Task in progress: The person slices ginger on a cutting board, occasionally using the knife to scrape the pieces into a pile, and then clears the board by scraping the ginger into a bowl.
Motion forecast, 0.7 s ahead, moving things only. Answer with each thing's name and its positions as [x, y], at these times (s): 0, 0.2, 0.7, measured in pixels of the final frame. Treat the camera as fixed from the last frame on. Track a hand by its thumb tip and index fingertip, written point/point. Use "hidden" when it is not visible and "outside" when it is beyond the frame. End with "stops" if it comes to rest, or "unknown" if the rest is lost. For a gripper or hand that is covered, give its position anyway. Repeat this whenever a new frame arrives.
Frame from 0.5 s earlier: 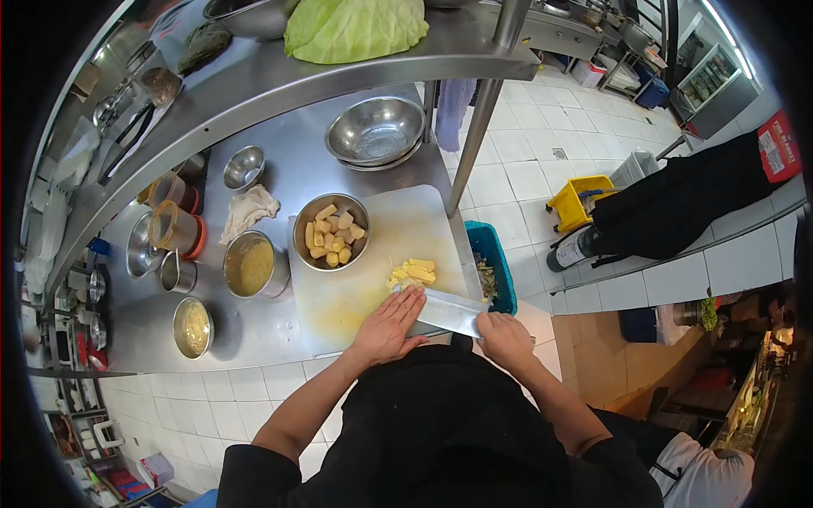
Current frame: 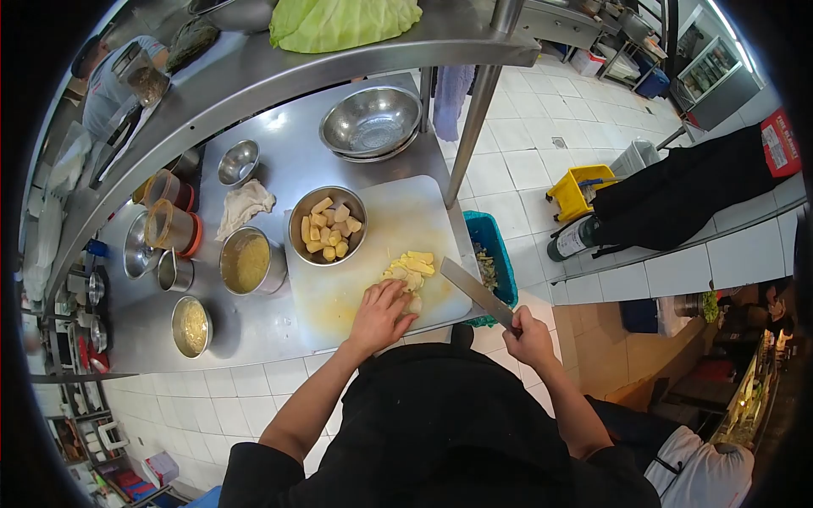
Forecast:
left hand: [414, 318]/[410, 291] [420, 312]/[417, 298] [406, 301]/[403, 288]

